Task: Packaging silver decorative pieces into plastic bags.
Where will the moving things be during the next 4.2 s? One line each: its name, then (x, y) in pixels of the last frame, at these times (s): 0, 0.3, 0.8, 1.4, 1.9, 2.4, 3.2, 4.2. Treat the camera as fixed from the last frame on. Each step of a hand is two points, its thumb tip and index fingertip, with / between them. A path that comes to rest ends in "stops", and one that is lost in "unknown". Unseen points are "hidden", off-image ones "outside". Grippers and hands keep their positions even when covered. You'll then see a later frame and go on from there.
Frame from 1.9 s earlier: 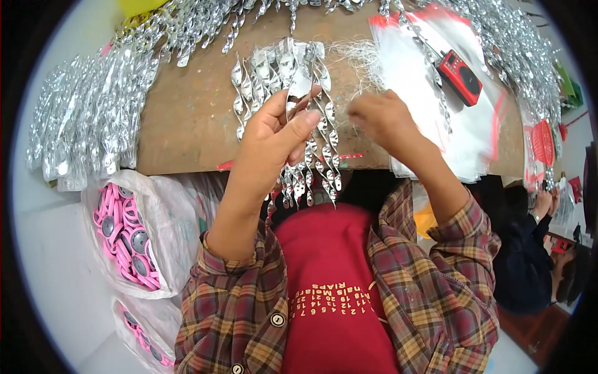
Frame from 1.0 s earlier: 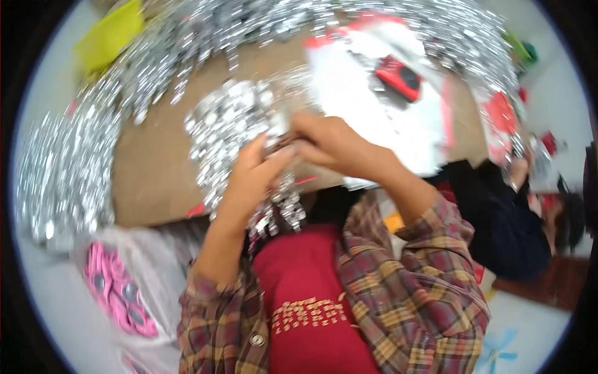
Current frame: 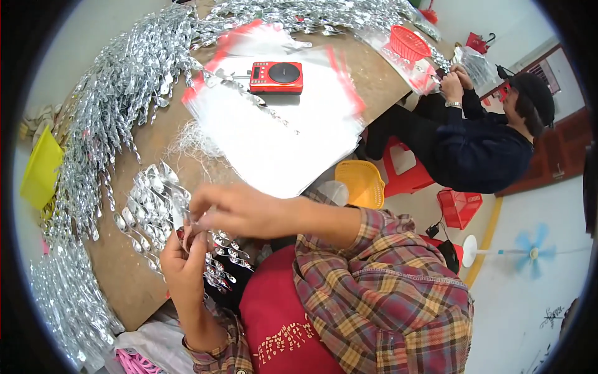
twisted silver strip: (186, 237) (181, 234) (180, 224) (188, 241) (190, 240) (190, 241) (189, 241) (194, 270)
thin white string: (191, 215) (201, 216) (201, 225) (185, 205) (187, 200) (188, 208) (190, 201) (189, 242)
left hand: (203, 234)/(204, 231) (196, 238)/(197, 237) (196, 237)/(199, 231) (199, 257)/(188, 235) (201, 257)/(192, 236) (200, 257)/(191, 235) (198, 258)/(189, 236) (181, 260)/(187, 248)
right hand: (205, 228)/(197, 213) (215, 219)/(205, 211) (210, 219)/(204, 215) (198, 203)/(197, 200) (201, 200)/(200, 197) (200, 208)/(200, 204) (202, 199)/(201, 196) (192, 236)/(190, 232)

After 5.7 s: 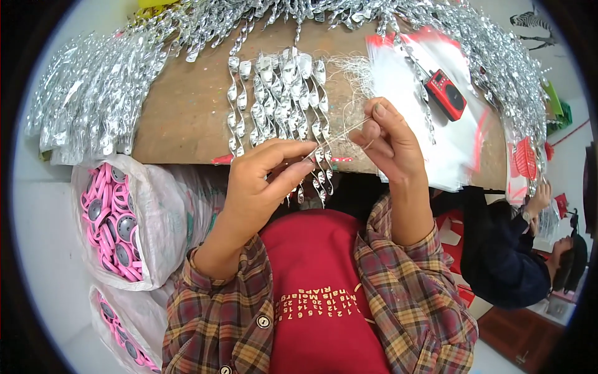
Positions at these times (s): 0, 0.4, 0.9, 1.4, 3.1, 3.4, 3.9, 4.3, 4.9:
twisted silver strip: (283, 169) (275, 171) (294, 221) (287, 179) (285, 197) (289, 199) (293, 216) (289, 205) (293, 198)
thin white string: (344, 133) (339, 131) (319, 184) (319, 166) (322, 178) (319, 180) (328, 188) (324, 187) (338, 178)
left hand: (304, 167)/(310, 148) (296, 171)/(301, 153) (296, 224)/(311, 196) (308, 172)/(312, 171) (309, 184)/(312, 179) (312, 187)/(309, 179) (317, 194)/(320, 191) (313, 190)/(316, 186) (319, 194)/(322, 187)
right hand: (378, 106)/(369, 108) (378, 102)/(366, 105) (337, 137)/(330, 141) (337, 145)/(330, 149) (332, 181)/(329, 168) (330, 182)/(328, 174) (335, 185)/(333, 179) (329, 188)/(328, 181) (357, 165)/(351, 164)

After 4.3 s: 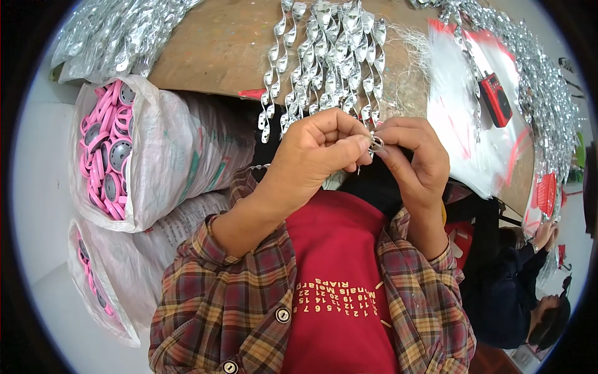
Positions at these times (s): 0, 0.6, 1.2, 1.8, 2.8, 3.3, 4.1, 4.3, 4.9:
twisted silver strip: (329, 154) (334, 149) (326, 155) (305, 83) hidden hidden hidden hidden hidden
twisted silver strip: (473, 82) (473, 82) (473, 82) (473, 82) (419, 117) (283, 95) (359, 109) (361, 115) (356, 120)
thin white string: (376, 143) (396, 137) (394, 126) hidden hidden hidden hidden hidden hidden
left hand: (365, 142)/(367, 140) (369, 150)/(371, 144) (349, 159)/(363, 144) (338, 22)/(331, 22) (362, 40)/(367, 39) (300, 26)/(309, 23) (365, 118)/(363, 98) (368, 126)/(371, 104) (361, 125)/(368, 102)
right hand: (379, 147)/(381, 138) (423, 126)/(416, 123) (460, 99)/(451, 96) (483, 100)/(479, 92) (454, 186)/(453, 187) (416, 109)/(412, 104) (433, 108)/(432, 105) (428, 102)/(426, 100) (402, 112)/(396, 107)

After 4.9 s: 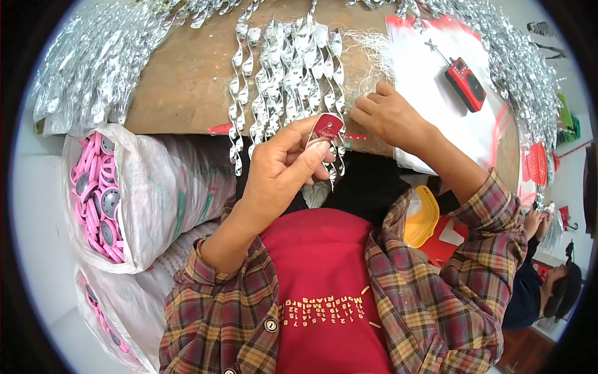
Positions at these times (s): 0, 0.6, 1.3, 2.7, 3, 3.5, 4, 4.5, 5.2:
twisted silver strip: (318, 140) (319, 140) (310, 146) (296, 174) (296, 175) (304, 170) (313, 172) (305, 182) (294, 190)
thin white string: (355, 105) (348, 135) (343, 138) (346, 144) (347, 147) (357, 146) (369, 140) (365, 143) (349, 167)
left hand: (321, 146)/(326, 121) (331, 152)/(339, 127) (329, 153)/(336, 126) (328, 140)/(335, 131) (332, 138)/(336, 141) (343, 164)/(357, 130) (322, 182)/(335, 148) (314, 193)/(327, 159) (333, 179)/(337, 167)
right hand: (368, 120)/(361, 115) (366, 141)/(367, 133) (353, 147)/(361, 130) (356, 146)/(349, 132) (354, 144)/(343, 133) (385, 132)/(376, 125) (417, 112)/(408, 106) (412, 114)/(405, 108) (365, 155)/(360, 152)

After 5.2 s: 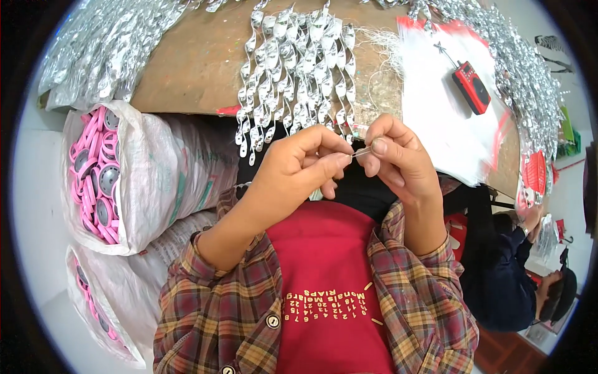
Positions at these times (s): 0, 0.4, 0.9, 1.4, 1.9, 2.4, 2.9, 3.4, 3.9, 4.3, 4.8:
twisted silver strip: (313, 159) (312, 161) (304, 161) (302, 156) (307, 160) (305, 170) (306, 167) (310, 172) (254, 177) stops
thin white string: (361, 151) (357, 144) (351, 139) (350, 140) (337, 139) (346, 142) (349, 147) (356, 156) (346, 144) stops
left hand: (344, 162)/(348, 152) (339, 153)/(339, 150) (335, 151)/(341, 143) (334, 141)/(342, 134) (333, 147)/(331, 140) (336, 143)/(342, 147) (337, 145)/(340, 143) (346, 154)/(349, 155) (338, 155)/(337, 149) (341, 156)/(340, 153) (337, 149)/(335, 145)
right hand: (377, 140)/(372, 137) (373, 148)/(368, 134) (358, 143)/(358, 135) (355, 143)/(355, 136) (348, 143)/(348, 133) (358, 143)/(359, 136) (364, 154)/(364, 135) (368, 130)/(362, 126) (355, 148)/(357, 141) (356, 146)/(358, 149) (355, 151)/(355, 145)

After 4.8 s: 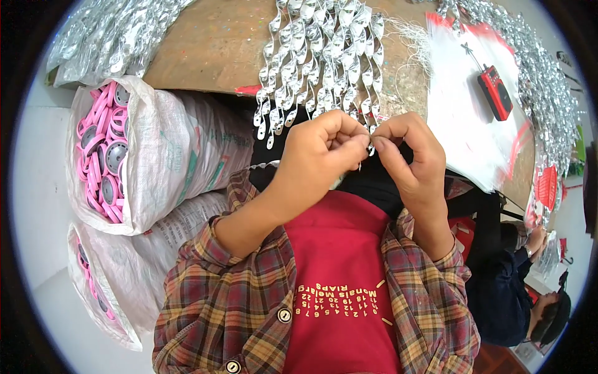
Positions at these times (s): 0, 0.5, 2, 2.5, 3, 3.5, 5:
twisted silver strip: (271, 165) (328, 164) (330, 151) (324, 162) (301, 40) hidden hidden
bunch of twisted silver strips: (322, 65) (322, 65) (322, 65) (322, 65) (322, 65) (324, 56) (330, 46)
thin white string: (371, 140) (376, 147) (378, 135) (410, 109) hidden hidden hidden
left hand: (362, 141)/(360, 136) (365, 141)/(366, 140) (370, 143)/(374, 137) (344, 168)/(356, 150) outside (285, 42)/(272, 25) (320, 66)/(302, 34)
right hand: (380, 144)/(381, 138) (385, 136)/(385, 124) (385, 135)/(385, 126) (470, 69)/(466, 67) (406, 72)/(401, 66) (379, 76)/(387, 51) (368, 16)/(377, 2)

